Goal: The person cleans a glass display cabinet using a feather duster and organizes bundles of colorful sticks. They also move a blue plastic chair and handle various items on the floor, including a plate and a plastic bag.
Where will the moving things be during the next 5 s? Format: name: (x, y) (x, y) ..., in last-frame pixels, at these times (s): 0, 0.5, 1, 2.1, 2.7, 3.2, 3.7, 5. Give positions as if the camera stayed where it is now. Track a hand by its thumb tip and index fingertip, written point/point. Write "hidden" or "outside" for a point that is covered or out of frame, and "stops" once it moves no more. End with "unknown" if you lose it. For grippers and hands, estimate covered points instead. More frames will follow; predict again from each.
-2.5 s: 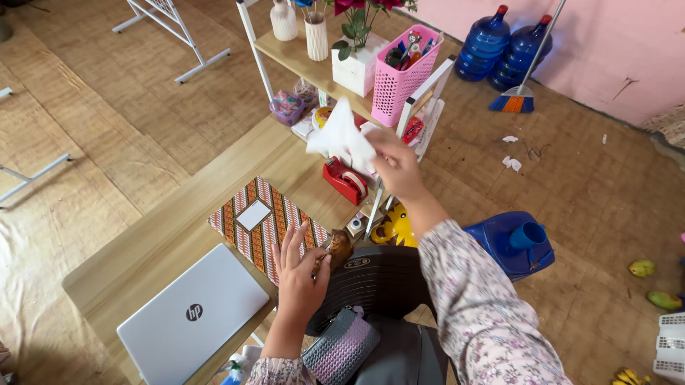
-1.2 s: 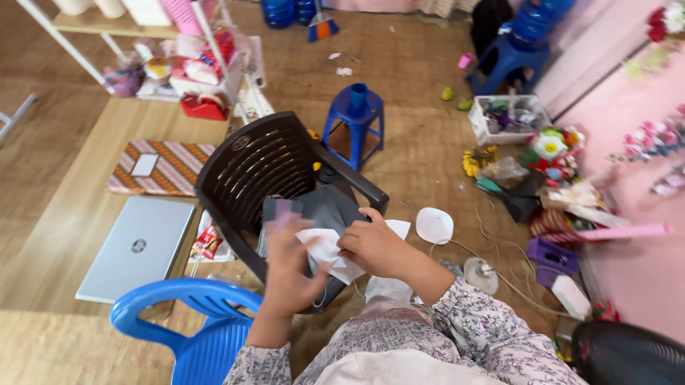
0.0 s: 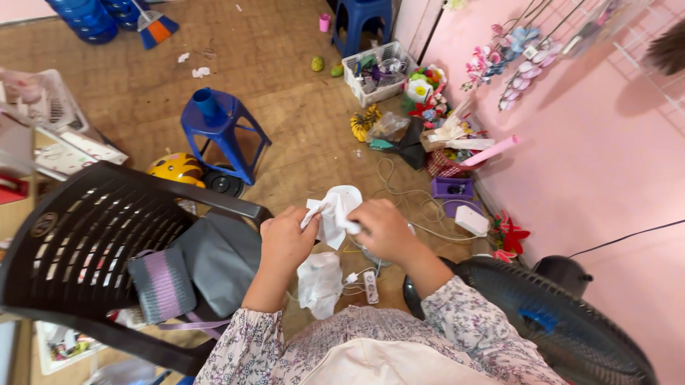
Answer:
white tissue: (332, 219) (361, 183) (347, 133) outside outside outside outside outside
left hand: (320, 217)/(314, 218) (351, 195)/(352, 189) (338, 128)/(339, 128) outside outside outside outside outside
right hand: (352, 230)/(352, 220) (372, 198)/(359, 184) (350, 130)/(339, 116) outside outside outside outside outside/(397, 1)

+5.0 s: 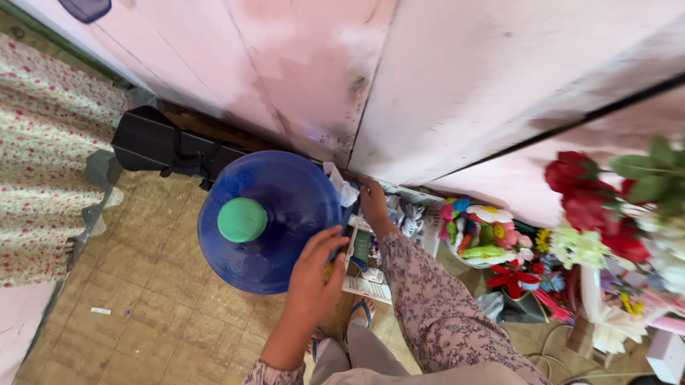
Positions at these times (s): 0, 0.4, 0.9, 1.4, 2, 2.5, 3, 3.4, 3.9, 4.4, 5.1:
left hand: (341, 256)/(343, 239) (391, 283)/(399, 264) outside outside outside outside outside outside (490, 368)/(490, 363) (505, 359)/(501, 350) (512, 374)/(513, 372)
right hand: (364, 187)/(362, 179) (428, 249)/(428, 237) outside outside outside outside outside outside outside outside outside

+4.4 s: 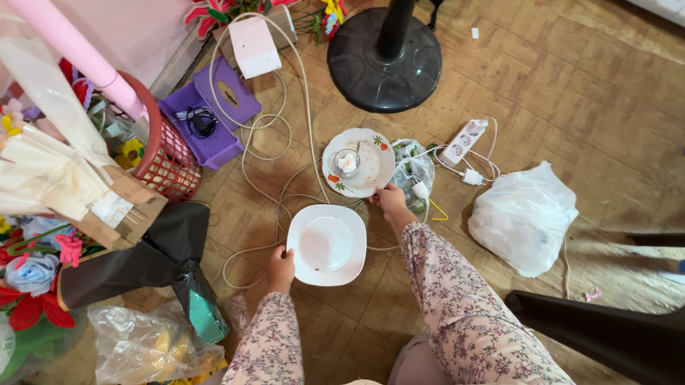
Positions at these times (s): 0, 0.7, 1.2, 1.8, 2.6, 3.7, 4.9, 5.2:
white square plate: (326, 245) (340, 224) (344, 219) (347, 222) (347, 222) (347, 222) (347, 219) (342, 220)
floral plate with spoon and leftovers: (358, 163) (349, 210) (348, 214) (348, 214) (348, 214) hidden (347, 216) (342, 218)
clear plastic bag of green scraps: (412, 173) (412, 173) (412, 173) (402, 172) (444, 174) (397, 216) (281, 211) (261, 186)
left hand: (292, 245)/(286, 243) (319, 236)/(321, 230) (317, 235)/(319, 228) (294, 225)/(278, 214) (329, 193)/(328, 179) (423, 227)/(425, 203) (243, 175)/(242, 175) (221, 172)/(217, 173)
right hand: (371, 177)/(368, 174) (367, 215)/(363, 213) (377, 206)/(383, 218) (390, 185)/(396, 185) (485, 125)/(481, 136) (433, 208)/(435, 198) (376, 230)/(374, 214) (376, 222)/(371, 207)

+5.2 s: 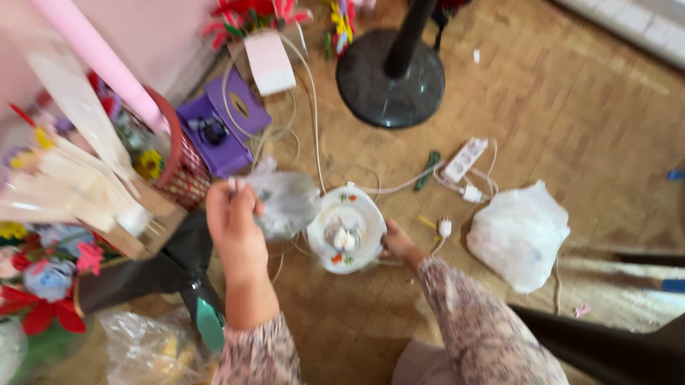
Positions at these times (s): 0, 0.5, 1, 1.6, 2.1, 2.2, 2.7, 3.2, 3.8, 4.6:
white square plate: (347, 231) (338, 239) hidden hidden hidden hidden hidden hidden outside outside
floral plate with spoon and leftovers: (347, 229) (339, 236) outside hidden hidden hidden hidden hidden outside outside
clear plastic bag of green scraps: (284, 203) (116, 277) hidden hidden hidden hidden hidden hidden outside outside
left hand: (245, 189)/(242, 190) (4, 272)/(15, 281) unknown
right hand: (378, 233)/(373, 218) (404, 248)/(392, 221) outside/(282, 366) unknown

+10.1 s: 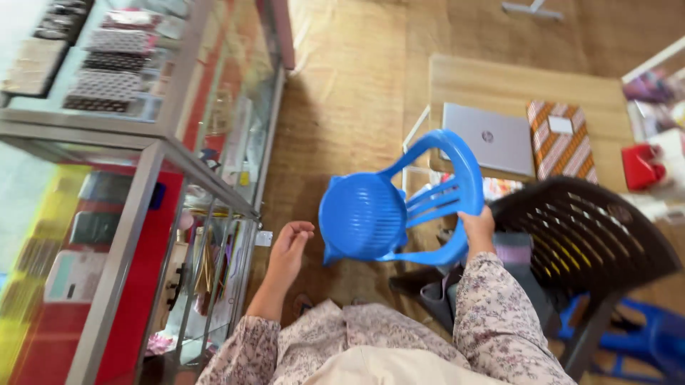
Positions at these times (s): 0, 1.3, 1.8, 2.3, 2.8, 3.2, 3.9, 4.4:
blue plastic chair: (398, 212) (365, 81) (360, 99) stops
left hand: (305, 237)/(310, 230) (273, 153)/(276, 147) (270, 156)/(270, 152) (247, 180)/(247, 175) (221, 283)/(222, 277) (237, 266)/(239, 261) (279, 181)/(281, 178) (284, 192)/(287, 187)
right hand: (459, 211)/(472, 206) (420, 42)/(430, 34) (405, 66)/(410, 59) (305, 118)/(301, 106) (255, 245)/(248, 239) (266, 234)/(260, 230) (349, 149)/(349, 149) (345, 199)/(345, 198)

